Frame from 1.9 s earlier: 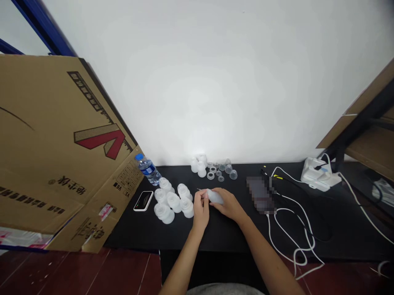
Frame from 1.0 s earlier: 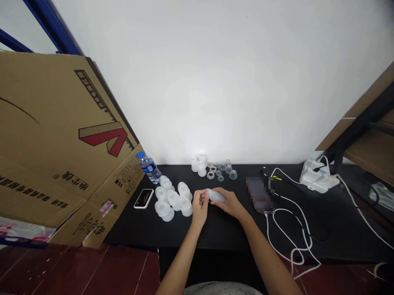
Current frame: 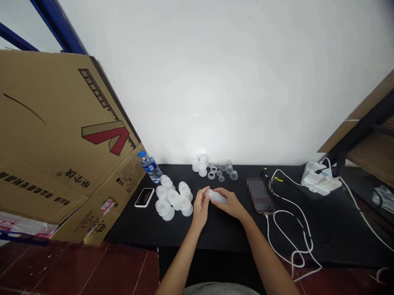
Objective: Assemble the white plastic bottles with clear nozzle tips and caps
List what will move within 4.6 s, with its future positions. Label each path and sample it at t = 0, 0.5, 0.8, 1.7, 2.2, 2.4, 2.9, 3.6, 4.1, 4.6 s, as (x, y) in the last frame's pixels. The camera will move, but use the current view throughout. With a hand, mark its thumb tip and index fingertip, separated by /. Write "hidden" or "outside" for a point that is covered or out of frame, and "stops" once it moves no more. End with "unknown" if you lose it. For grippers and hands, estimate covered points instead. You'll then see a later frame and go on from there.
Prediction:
left hand: (208, 194)/(209, 187) (209, 193)/(209, 188) (206, 192)/(207, 187) (205, 191)/(206, 190) (204, 191)/(205, 196) (207, 192)/(207, 190) (204, 191)/(206, 193) (207, 192)/(206, 191) (206, 191)/(205, 190) (212, 197)/(209, 189)
right hand: (213, 201)/(212, 192) (213, 202)/(212, 191) (214, 204)/(217, 188) (221, 192)/(221, 181) (222, 199)/(222, 186) (222, 190)/(225, 188) (222, 197)/(222, 185) (223, 188)/(224, 192) (222, 189)/(222, 189) (226, 184)/(229, 193)

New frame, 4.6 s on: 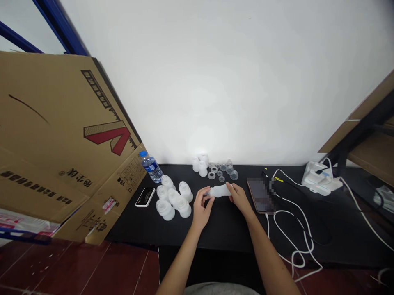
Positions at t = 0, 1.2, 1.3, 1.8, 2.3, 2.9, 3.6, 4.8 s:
white plastic bottle: (220, 191) (221, 193) (221, 193) (218, 192) (211, 194) (208, 194) (212, 196) (210, 197)
clear nozzle with screw collar: (208, 193) (209, 195) (209, 196) (209, 186) (220, 183) (220, 185) (223, 187) hidden
clear plastic cap: (234, 175) (234, 175) (234, 175) (234, 175) (236, 175) (229, 190) (225, 186) (221, 189)
left hand: (213, 196)/(209, 189) (213, 196)/(211, 193) (213, 198)/(211, 194) (219, 203)/(211, 191) (208, 194)/(208, 191) (208, 194)/(202, 189) (216, 198)/(209, 194) (214, 198)/(209, 193)

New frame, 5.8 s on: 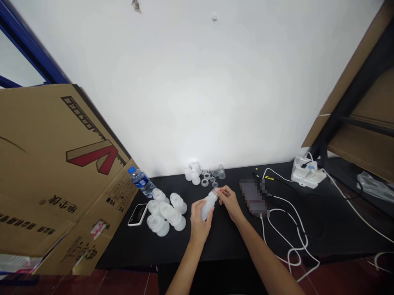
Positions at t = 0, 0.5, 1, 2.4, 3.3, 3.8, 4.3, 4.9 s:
white plastic bottle: (208, 206) (210, 198) (212, 194) (190, 208) stops
clear plastic cap: (215, 194) (214, 188) (216, 188) (187, 204) stops
clear screw collar ring: (204, 183) (204, 183) (204, 183) (204, 183) (209, 200) (212, 192) stops
left hand: (209, 209)/(206, 202) (209, 208)/(205, 196) (219, 218)/(218, 226) (177, 223)/(158, 204) (208, 240)/(212, 230) (213, 195)/(215, 195) (211, 191)/(213, 192) (207, 191)/(208, 188)
right hand: (217, 190)/(219, 193) (209, 201)/(209, 194) (210, 198)/(213, 193) (208, 192)/(201, 183) (217, 185)/(216, 186) (219, 187)/(218, 186) (219, 182)/(220, 186) (213, 193)/(215, 193)

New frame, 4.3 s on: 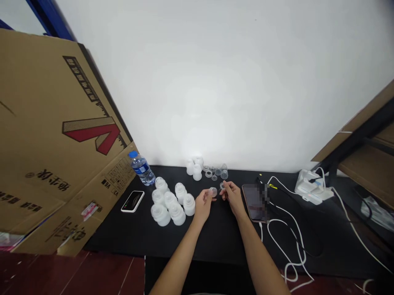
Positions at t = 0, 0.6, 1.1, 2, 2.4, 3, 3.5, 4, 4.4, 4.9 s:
clear nozzle tip: (222, 187) (214, 191) (214, 191) (214, 192) (215, 191) (211, 191) (212, 191) (208, 192) (209, 191) (207, 188)
white plastic bottle: (197, 174) (197, 174) (197, 174) (197, 174) (197, 174) (197, 174) (197, 174) (197, 173) (210, 172) (227, 191)
left hand: (213, 191)/(214, 191) (210, 190)/(210, 186) (214, 194)/(214, 189) (216, 196)/(216, 190) (216, 196)/(216, 190) (212, 192)/(211, 189) (212, 193)/(210, 191) (209, 193)/(208, 192) (210, 192)/(208, 191) (206, 190)/(204, 188)
right hand: (223, 182)/(223, 186) (214, 192)/(216, 193) (214, 192)/(214, 192) (215, 194)/(217, 195) (216, 193)/(216, 192) (212, 194)/(207, 187) (216, 186)/(213, 185) (201, 175)/(198, 168) (216, 175)/(218, 174) (232, 179)/(227, 181)

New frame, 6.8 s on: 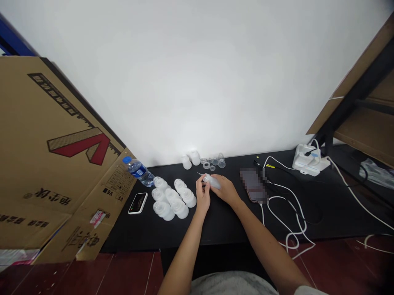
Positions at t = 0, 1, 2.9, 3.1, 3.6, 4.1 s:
clear nozzle tip: (201, 175) (199, 175) (197, 175) (198, 175) (196, 172) (208, 170)
right hand: (212, 185)/(210, 176) (210, 183)/(210, 181) (217, 174)/(218, 184) (212, 178)/(218, 177) (212, 176)/(210, 184) (216, 174)/(215, 180)

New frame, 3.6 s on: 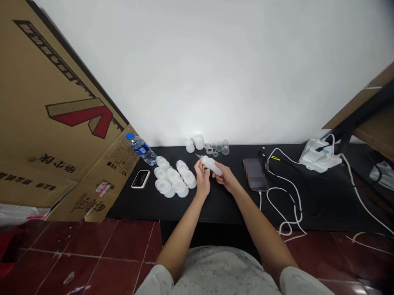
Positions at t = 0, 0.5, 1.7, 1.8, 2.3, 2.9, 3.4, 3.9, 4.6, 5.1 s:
clear screw collar ring: (204, 159) (212, 158) (218, 163) (218, 161) (223, 166) (220, 164) stops
clear nozzle tip: (200, 157) (212, 155) (219, 159) (220, 158) (226, 162) (223, 159) (220, 158) (221, 158) (223, 159) hidden
white plastic bottle: (212, 166) (212, 169) (214, 172) (214, 171) (217, 173) (215, 172) (215, 174) (215, 172) stops
left hand: (208, 169)/(203, 161) (214, 169)/(211, 162) (219, 174)/(213, 165) (219, 173)/(213, 166) (222, 176)/(218, 169) (220, 174)/(216, 168) (218, 172)/(217, 168) (219, 173)/(216, 165) (223, 177)/(217, 164) (221, 175)/(216, 165)
right hand: (215, 162)/(213, 169) (220, 160)/(218, 166) (219, 163)/(219, 160) (220, 162)/(219, 159) (223, 160)/(218, 163) (218, 164)/(215, 161) (220, 163)/(214, 159) (218, 163)/(215, 160) (224, 159)/(221, 158) (219, 163)/(215, 158)

